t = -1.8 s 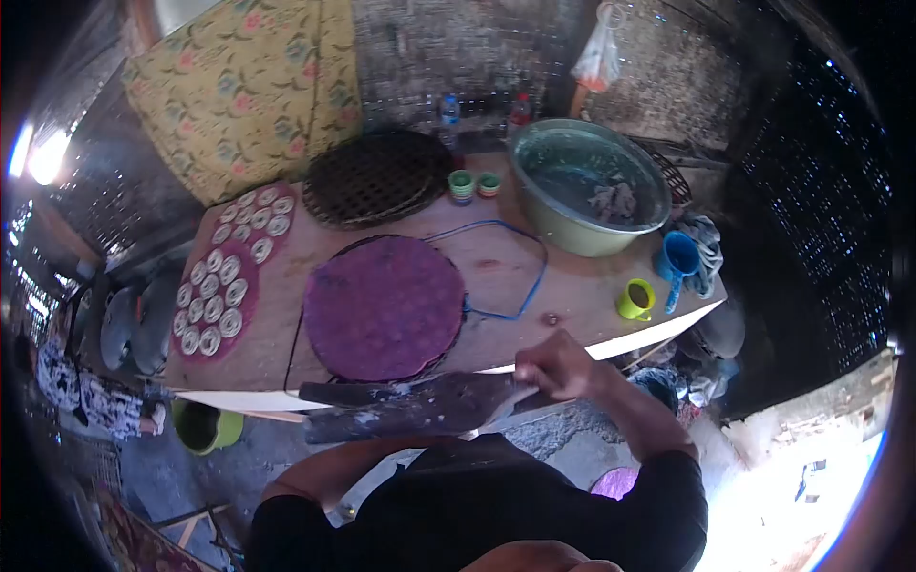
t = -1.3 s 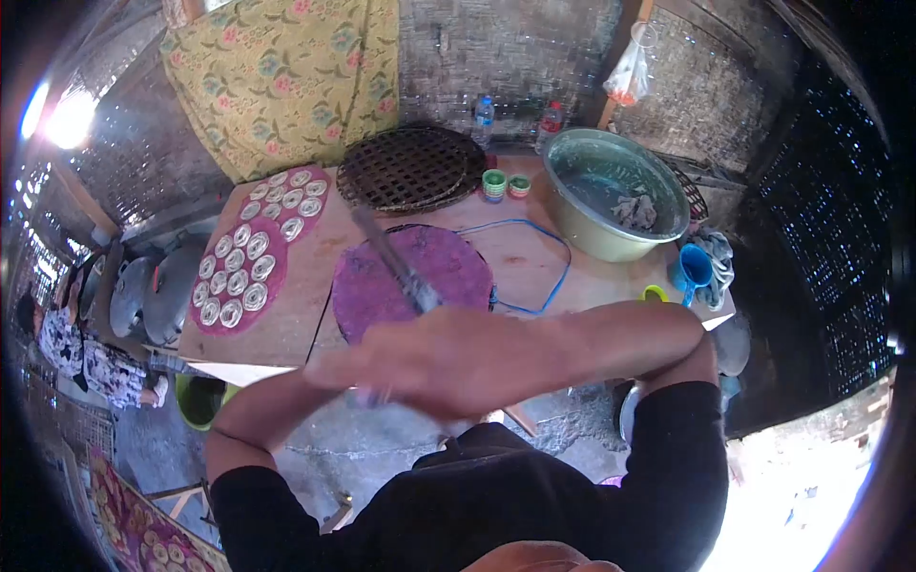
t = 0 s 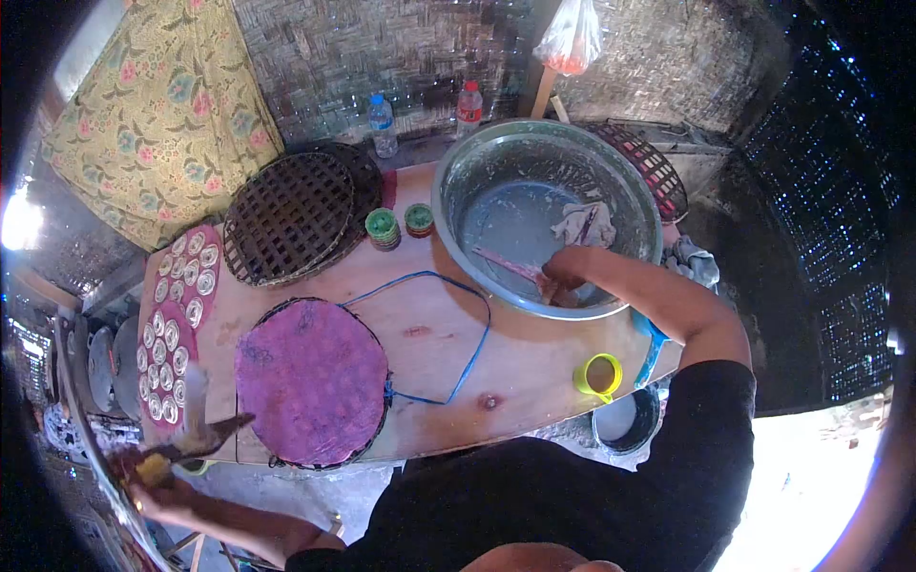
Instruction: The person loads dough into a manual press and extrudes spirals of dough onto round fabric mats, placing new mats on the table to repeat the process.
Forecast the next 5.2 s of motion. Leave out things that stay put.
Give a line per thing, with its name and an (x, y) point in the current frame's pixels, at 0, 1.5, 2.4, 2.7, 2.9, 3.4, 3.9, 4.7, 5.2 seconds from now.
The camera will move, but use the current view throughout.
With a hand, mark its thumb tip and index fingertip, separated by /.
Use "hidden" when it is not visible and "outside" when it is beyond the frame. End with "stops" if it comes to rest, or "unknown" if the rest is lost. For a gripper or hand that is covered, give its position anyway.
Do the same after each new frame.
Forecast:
wooden press handle with brass cylinder: (114, 465) (446, 245) (368, 215) (196, 256) (168, 329) (142, 390) (134, 387) (146, 360) (147, 359)
wooden press handle with plunger: (193, 429) (462, 348) (398, 357) (285, 390) (223, 404) (126, 421) (121, 425) (122, 395) (123, 395)
wooden-handled dough spatula: (581, 236) (592, 246) (582, 246) (514, 251) (301, 299) (172, 362) (176, 365) (164, 359) (155, 365)
lump of white dough: (584, 225) (583, 232) (558, 233) (457, 201) (261, 231) (178, 342) (172, 336) (180, 326) (170, 331)
left hand: (128, 471)/(115, 452) (466, 255)/(461, 250) (388, 232)/(389, 228) (219, 258)/(211, 255) (188, 335)/(163, 315) (156, 393)/(135, 373) (141, 390)/(128, 370) (142, 350)/(134, 343) (140, 346)/(133, 339)
right hand: (562, 280)/(558, 282) (609, 252)/(609, 246) (612, 260)/(607, 246) (562, 327)/(532, 281) (303, 403)/(294, 375) (162, 414)/(131, 395) (176, 416)/(144, 395) (122, 385)/(110, 384) (111, 387)/(99, 389)

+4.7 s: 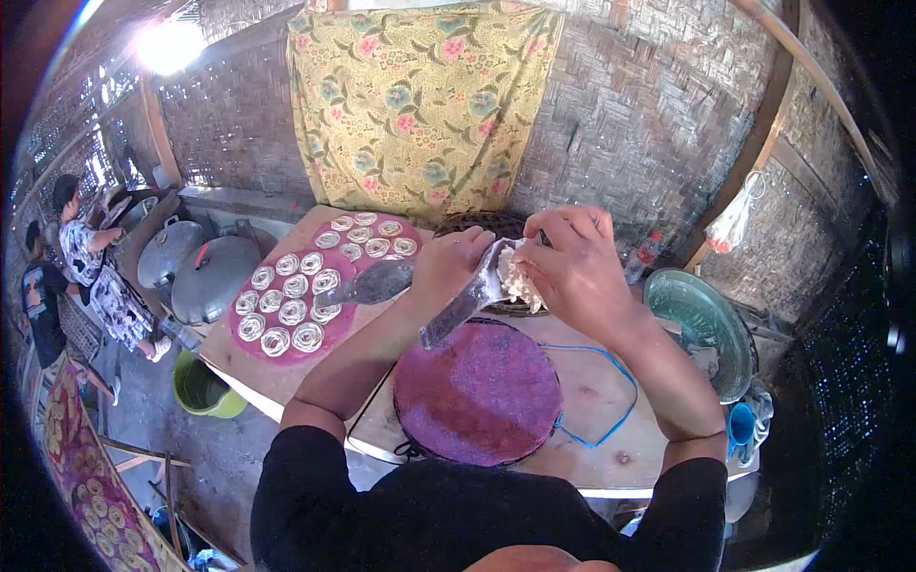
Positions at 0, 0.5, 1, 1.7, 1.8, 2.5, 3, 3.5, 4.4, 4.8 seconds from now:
wooden press handle with brass cylinder: (490, 275) (481, 276) (466, 261) (432, 233) (436, 243) (433, 239) (460, 246) (455, 224) (406, 221) (411, 196)
wooden press handle with plunger: (379, 282) (375, 284) (361, 282) (342, 281) (339, 281) (345, 295) (448, 305) (443, 290) (436, 269) (501, 305)
wooden-handled dough spatula: (527, 286) (524, 286) (530, 280) (547, 265) (551, 249) (561, 227) (521, 210) (500, 269) (707, 318) (708, 369)
lump of white dough: (518, 276) (512, 274) (491, 255) (451, 228) (461, 236) (449, 234) (500, 231) (475, 221) (403, 220) hidden
left hand: (498, 264)/(487, 253) (490, 260)/(481, 250) (476, 269)/(467, 235) (460, 266)/(454, 229) (460, 263)/(454, 226) (452, 253)/(444, 219) (490, 242)/(500, 225) (482, 232)/(476, 206) (418, 219)/(412, 208) (420, 203)/(429, 207)
right hand: (535, 270)/(531, 259) (540, 262)/(534, 250) (586, 397)/(556, 358) (612, 303)/(593, 268) (629, 292)/(603, 242) (618, 271)/(603, 238) (594, 255)/(576, 226) (531, 313)/(526, 279) (718, 329)/(718, 327) (645, 295)/(621, 302)

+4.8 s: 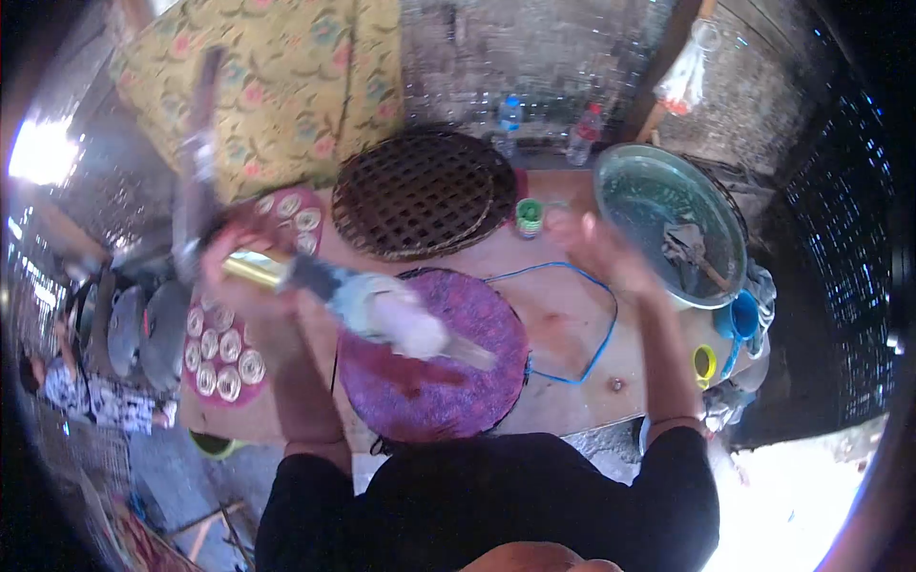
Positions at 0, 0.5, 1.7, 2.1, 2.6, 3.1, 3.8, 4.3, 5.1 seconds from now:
wooden press handle with brass cylinder: (208, 236) (337, 329) (325, 420) (368, 388) (350, 393) (361, 390) (368, 365) (298, 374) (321, 346)
wooden press handle with plunger: (379, 307) (502, 318) (331, 365) (371, 354) (341, 363) (355, 363) (355, 342) (299, 343) (314, 325)
left hand: (222, 237)/(236, 232) (347, 317)/(342, 298) (166, 317)/(221, 257) (271, 326)/(290, 314) (240, 341)/(255, 335) (256, 339)/(272, 338) (248, 348)/(255, 351) (192, 331)/(210, 327) (227, 315)/(238, 316)
right hand: (589, 221)/(558, 229) (532, 292)/(474, 294) (436, 351)/(410, 429) (392, 357)/(419, 390) (379, 362)/(407, 389) (395, 368)/(426, 387) (387, 369)/(382, 389) (353, 319)/(354, 364) (337, 322)/(380, 344)

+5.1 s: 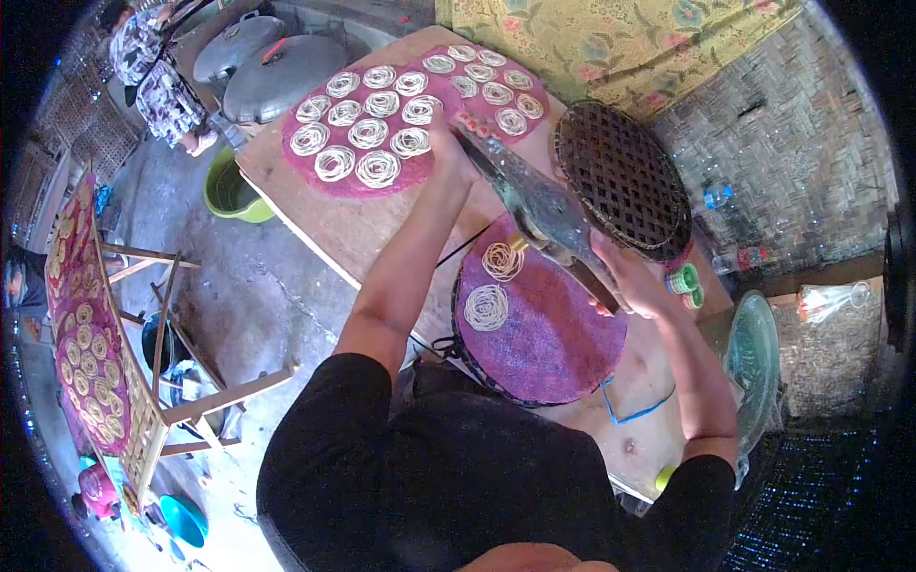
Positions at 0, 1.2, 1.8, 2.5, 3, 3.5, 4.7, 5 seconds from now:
wooden press handle with brass cylinder: (537, 229) (532, 206) (538, 190) (572, 207) (580, 212) (565, 199) (611, 360) (686, 331)
wooden press handle with plunger: (551, 207) (531, 178) (565, 180) (581, 185) (589, 192) (573, 182) (594, 328) (761, 343)
left hand: (438, 107)/(460, 121) (405, 105)/(417, 119) (449, 59)/(478, 85) (482, 94)/(495, 109) (502, 100)/(509, 117) (469, 107)/(477, 123) (603, 389)/(635, 371) (664, 368)/(690, 370)
right hand: (599, 233)/(589, 278) (525, 241)/(516, 253) (606, 189)/(578, 229) (611, 195)/(611, 243) (619, 203)/(618, 249) (587, 204)/(556, 218) (659, 303)/(638, 277) (725, 344)/(762, 300)

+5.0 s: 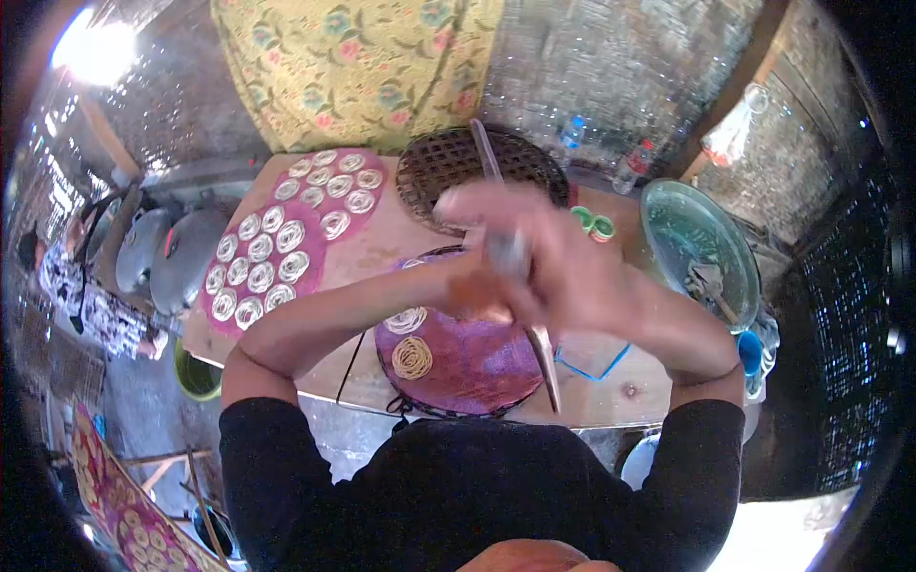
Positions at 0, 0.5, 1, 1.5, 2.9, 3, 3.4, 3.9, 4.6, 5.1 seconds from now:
wooden press handle with brass cylinder: (515, 279) (426, 233) (513, 85) (521, 181) (497, 181) (494, 181) (498, 178) (494, 184) (623, 209) (629, 221)
wooden press handle with plunger: (504, 250) (660, 249) (598, 178) (561, 242) (551, 241) (550, 241) (550, 241) (546, 245) (623, 312) (619, 323)
wooden-handled dough spatula: (719, 300) (719, 300) (719, 300) (719, 300) (719, 300) (718, 298) (716, 287) (718, 291) (701, 285) (697, 279)
large green plastic basin: (697, 257) (697, 257) (697, 257) (697, 257) (697, 257) (697, 257) (697, 257) (697, 257) (672, 265) (666, 269)
left hand: (519, 321)/(546, 306) (460, 253)/(463, 226) (519, 98)/(524, 93) (549, 208)/(539, 176) (521, 199)/(508, 168) (521, 196)/(505, 167) (525, 196)/(510, 166) (519, 201)/(505, 170) (630, 215)/(625, 222) (638, 230)/(633, 236)
right hand: (474, 277)/(437, 228) (725, 210)/(736, 201) (659, 230)/(641, 234) (608, 265)/(609, 267) (681, 209)/(674, 209) (728, 208)/(721, 206) (721, 286)/(722, 289) (726, 292)/(728, 296) (712, 285)/(709, 284) (707, 287)/(704, 284)

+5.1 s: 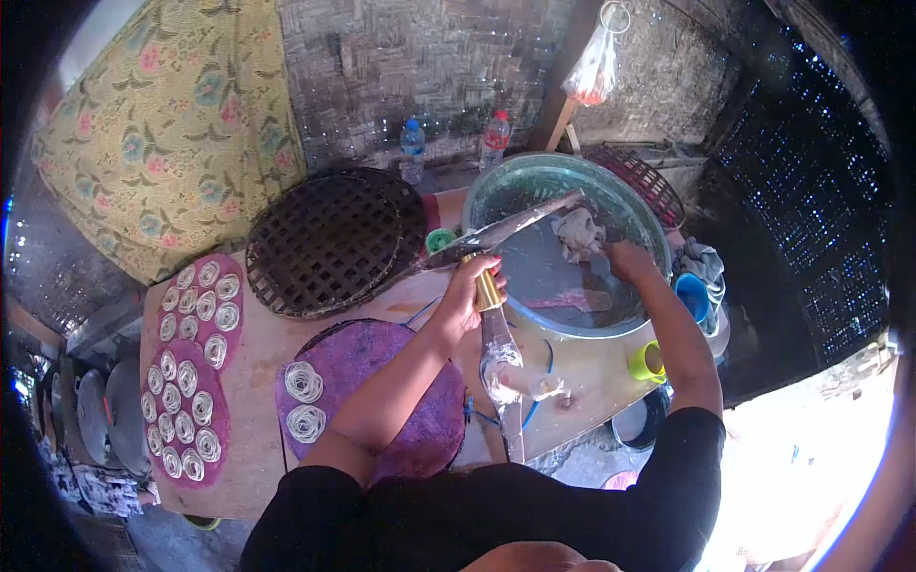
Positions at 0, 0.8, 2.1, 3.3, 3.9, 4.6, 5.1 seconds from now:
wooden press handle with brass cylinder: (479, 250) (291, 359) (173, 327) (257, 312) (198, 279) (242, 275) (197, 300)
wooden press handle with plunger: (507, 376) (192, 401) (222, 423) (230, 407) (251, 368) (315, 346) (311, 377)
wooden-handled dough spatula: (601, 255) (497, 320) (218, 440) (326, 349) (394, 340) (499, 318) (549, 292)
left hand: (494, 257)/(491, 265) (321, 368)/(312, 341) (196, 332)/(181, 305) (277, 303)/(266, 291) (232, 271)/(202, 242) (273, 276)/(258, 263) (210, 302)/(213, 304)
right hand: (616, 258)/(612, 255) (599, 331)/(563, 309) (362, 458)/(299, 430) (393, 387)/(364, 351) (444, 403)/(421, 375) (556, 359)/(533, 337) (535, 283)/(530, 255)

